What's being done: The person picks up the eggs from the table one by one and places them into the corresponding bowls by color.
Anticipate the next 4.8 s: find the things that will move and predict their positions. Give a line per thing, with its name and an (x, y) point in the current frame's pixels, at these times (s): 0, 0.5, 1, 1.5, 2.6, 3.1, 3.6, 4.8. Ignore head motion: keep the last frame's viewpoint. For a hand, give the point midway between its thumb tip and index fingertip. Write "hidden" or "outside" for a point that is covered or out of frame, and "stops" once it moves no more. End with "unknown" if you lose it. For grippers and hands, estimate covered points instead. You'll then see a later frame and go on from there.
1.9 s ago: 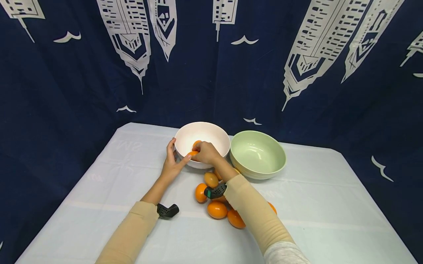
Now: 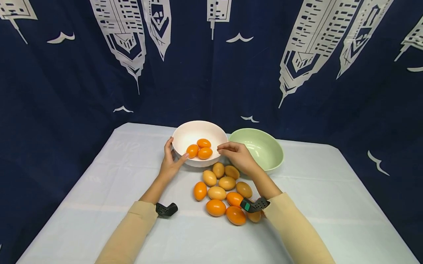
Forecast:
orange egg: (267, 206) (267, 206) (267, 206) (267, 206) (267, 206) (266, 206) (266, 206) (265, 196)
right hand: (223, 150) (236, 159) (246, 169) (257, 176) (268, 198) (268, 205) (267, 207) (267, 194)

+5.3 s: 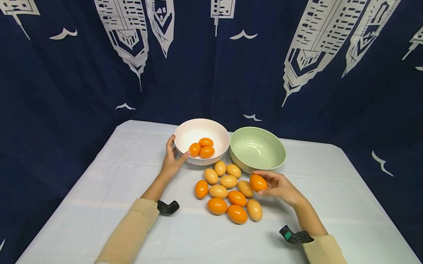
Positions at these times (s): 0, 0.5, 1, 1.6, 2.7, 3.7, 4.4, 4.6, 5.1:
orange egg: (258, 183) (249, 174) (240, 164) (227, 156) (203, 147) (196, 147) (196, 151) stops
right hand: (260, 183) (251, 174) (241, 164) (229, 156) (204, 146) (198, 146) (198, 150) stops

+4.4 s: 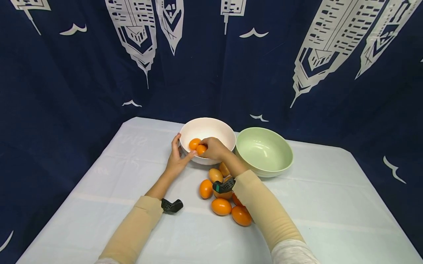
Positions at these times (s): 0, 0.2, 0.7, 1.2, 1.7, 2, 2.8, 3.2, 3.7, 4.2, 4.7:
right hand: (204, 150) (204, 150) (204, 152) (204, 152) (204, 150) (205, 145) (219, 147) (225, 152) (234, 162) (240, 176) (245, 188)

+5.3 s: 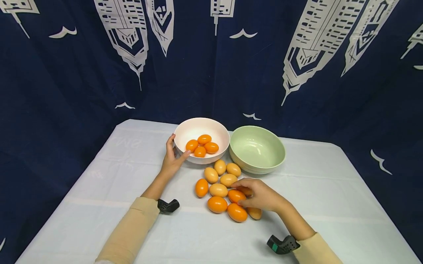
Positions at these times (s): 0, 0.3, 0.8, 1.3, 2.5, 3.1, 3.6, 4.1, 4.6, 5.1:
orange egg: (237, 197) (237, 197) (238, 194) (239, 192) (230, 163) (221, 152) (211, 146) (207, 146) (206, 148) (204, 151)
right hand: (239, 195) (239, 195) (238, 195) (239, 193) (232, 163) (222, 151) (214, 145) (209, 145) (207, 147) (207, 151)

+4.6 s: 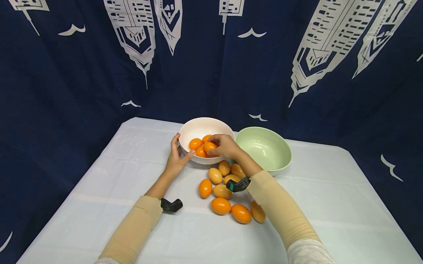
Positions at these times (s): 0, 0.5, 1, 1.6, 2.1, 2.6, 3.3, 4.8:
right hand: (212, 147) (212, 152) (213, 153) (212, 151) (218, 151) (224, 156) (230, 177) (241, 211)

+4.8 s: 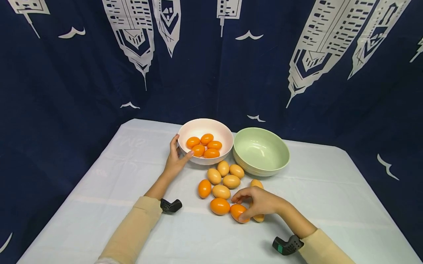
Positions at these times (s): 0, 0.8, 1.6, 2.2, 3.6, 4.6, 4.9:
orange egg: (240, 213) (240, 211) (238, 195) (232, 181) (214, 144) (206, 141) (204, 144)
right hand: (240, 210) (242, 212) (240, 195) (234, 180) (216, 144) (208, 140) (207, 143)

